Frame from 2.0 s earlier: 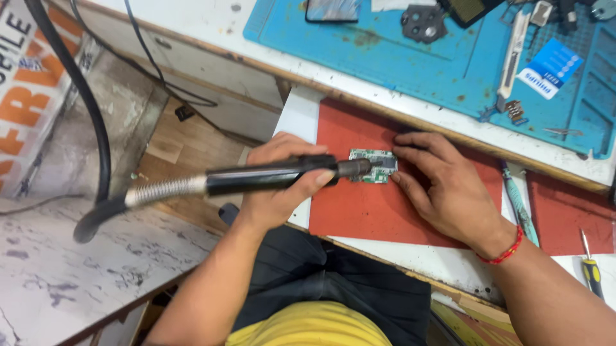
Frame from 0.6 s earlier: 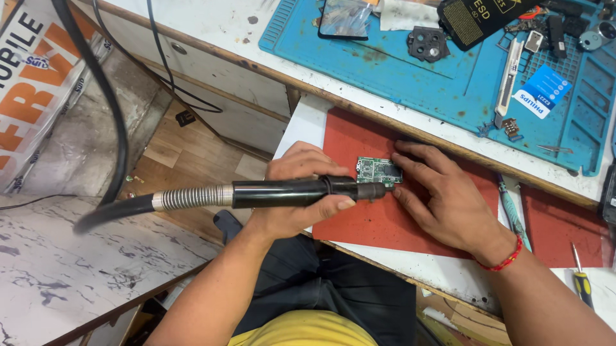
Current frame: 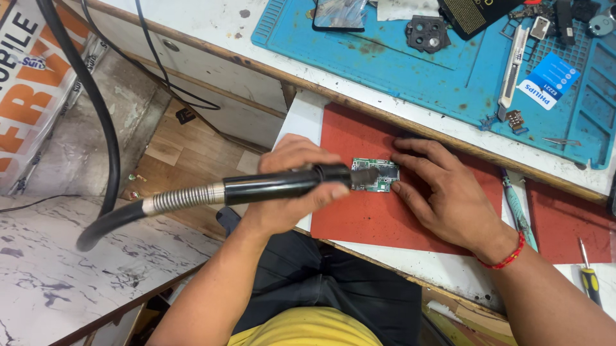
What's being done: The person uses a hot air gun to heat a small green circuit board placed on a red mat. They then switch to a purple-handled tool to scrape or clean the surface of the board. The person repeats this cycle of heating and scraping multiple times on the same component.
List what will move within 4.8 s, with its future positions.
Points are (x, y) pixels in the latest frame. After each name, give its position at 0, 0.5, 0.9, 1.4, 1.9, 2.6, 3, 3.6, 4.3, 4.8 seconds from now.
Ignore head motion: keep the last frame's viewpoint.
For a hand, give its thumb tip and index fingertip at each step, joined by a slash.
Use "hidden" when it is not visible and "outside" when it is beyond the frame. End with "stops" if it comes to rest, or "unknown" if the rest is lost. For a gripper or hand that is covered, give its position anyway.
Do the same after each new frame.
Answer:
black hot air gun: (277, 185) (277, 188) (273, 181) (275, 185) (275, 189) (274, 189) (271, 183) (270, 186) (259, 185) (255, 179)
left hand: (347, 191)/(336, 161) (346, 195)/(335, 164) (342, 185)/(332, 157) (342, 189)/(332, 163) (342, 198)/(335, 167) (341, 192)/(333, 165) (340, 185)/(330, 159) (339, 185)/(327, 160) (327, 178)/(319, 160) (328, 180)/(322, 167)

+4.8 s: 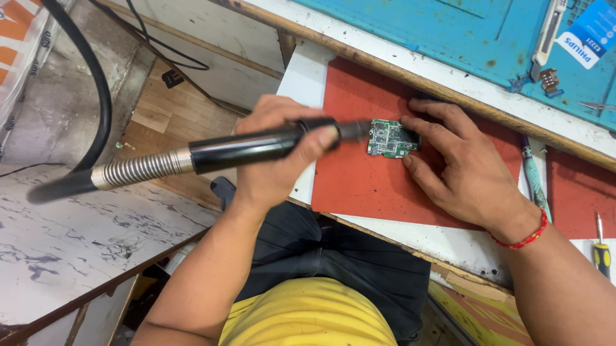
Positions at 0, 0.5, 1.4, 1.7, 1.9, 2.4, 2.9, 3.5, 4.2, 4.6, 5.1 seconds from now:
black hot air gun: (250, 148) (251, 145) (253, 170) (255, 167) (246, 162) (248, 163) (248, 162) (259, 170) (262, 169) (262, 177) (260, 172)
left hand: (337, 149)/(328, 135) (337, 145)/(328, 127) (338, 171)/(324, 137) (336, 160)/(320, 131) (336, 157)/(318, 127) (335, 160)/(322, 133) (335, 158)/(319, 129) (342, 171)/(328, 137) (345, 173)/(332, 136) (340, 174)/(330, 143) (341, 174)/(328, 140)

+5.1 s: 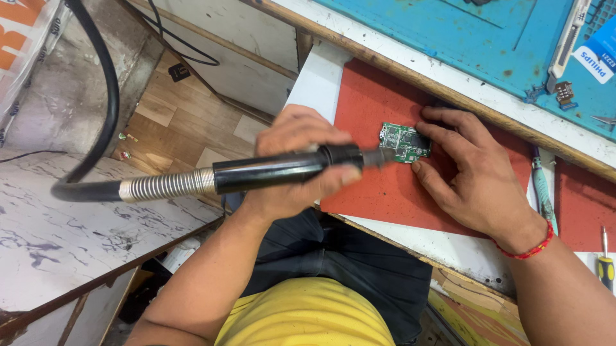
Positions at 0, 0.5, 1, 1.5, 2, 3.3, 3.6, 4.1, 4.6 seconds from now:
black hot air gun: (274, 169) (264, 158) (260, 158) (252, 154) (260, 161) (275, 186) (270, 180) (271, 179) (272, 187)
small green circuit board: (404, 143) (404, 143) (404, 143) (403, 143) (402, 149) (390, 158) (386, 159) (383, 158) (388, 149)
left hand: (356, 174)/(343, 140) (352, 161)/(338, 136) (348, 163)/(334, 137) (339, 148)/(324, 122) (343, 159)/(330, 129) (359, 191)/(347, 145) (358, 184)/(345, 142) (360, 183)/(345, 143) (358, 191)/(342, 147)

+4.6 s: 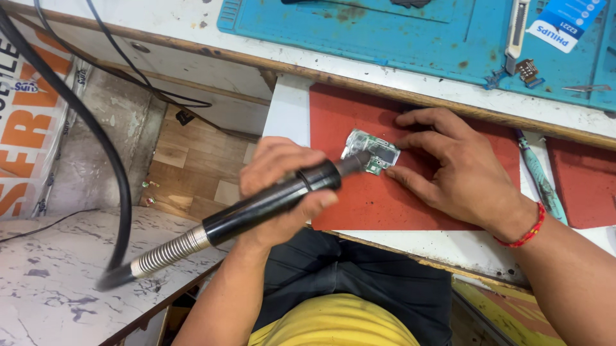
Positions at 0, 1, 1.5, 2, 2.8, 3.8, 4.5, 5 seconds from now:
black hot air gun: (258, 209) (258, 200) (261, 207) (263, 204) (262, 197) (254, 201) (248, 197) (256, 204)
small green circuit board: (372, 152) (369, 164) (368, 163) (370, 168) (369, 165) (371, 163) stops
left hand: (338, 199)/(318, 160) (339, 196)/(325, 159) (341, 205)/(330, 167) (343, 196)/(326, 160) (338, 190)/(325, 156) (333, 190)/(321, 164) (329, 186)/(316, 161) (337, 198)/(325, 165)

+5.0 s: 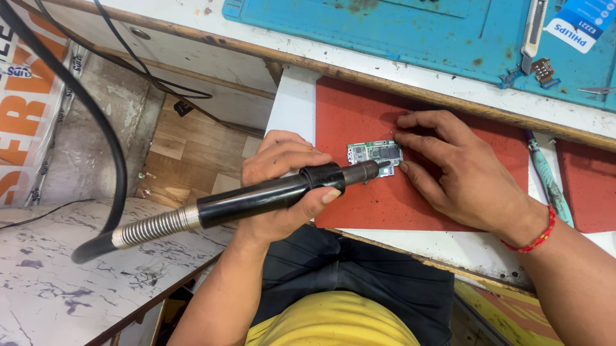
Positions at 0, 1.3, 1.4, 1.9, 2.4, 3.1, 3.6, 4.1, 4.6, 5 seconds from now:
black hot air gun: (258, 199) (263, 200) (262, 203) (262, 198) (259, 198) (250, 204) (299, 220) (245, 107) outside outside
small green circuit board: (374, 156) (375, 156) (375, 158) (375, 155) (374, 155) (392, 155) (401, 146) stops
left hand: (341, 194)/(328, 161) (345, 203)/(332, 168) (346, 204)/(335, 170) (345, 204)/(333, 169) (336, 189)/(325, 159) (327, 191)/(316, 163) (375, 224)/(352, 161) (197, 137)/(217, 111) outside outside
right hand: (403, 168)/(395, 136) (403, 167)/(395, 135) (403, 167)/(395, 135) (403, 167)/(395, 135) (404, 168)/(396, 136) (406, 178)/(398, 133) (387, 197)/(373, 156) (448, 118)/(502, 56) (418, 145)/(443, 85) (428, 146)/(451, 87)

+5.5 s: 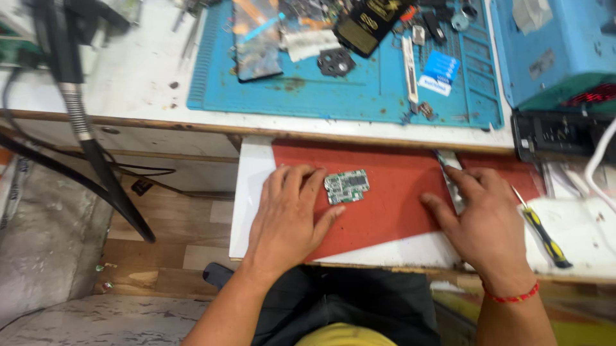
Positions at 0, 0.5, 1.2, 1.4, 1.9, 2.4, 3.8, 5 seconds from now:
small green circuit board: (346, 186) (333, 194) (330, 192) (331, 194) (336, 187) (331, 193) (325, 184) (329, 189)
purple and teal toothbrush: (452, 187) (457, 198) (371, 217) (368, 210) (373, 230) (357, 212) (354, 213) (365, 193)
left hand: (342, 212)/(322, 173) (329, 218)/(311, 187) (330, 219)/(310, 192) (332, 219)/(311, 192) (334, 214)/(314, 188) (331, 215)/(311, 185) (324, 218)/(305, 188) (327, 213)/(309, 186)
right hand: (427, 195)/(449, 168) (472, 210)/(475, 204) (392, 245)/(375, 211) (393, 237)/(371, 201) (391, 254)/(373, 222) (383, 242)/(356, 206) (377, 243)/(348, 202) (387, 220)/(360, 182)

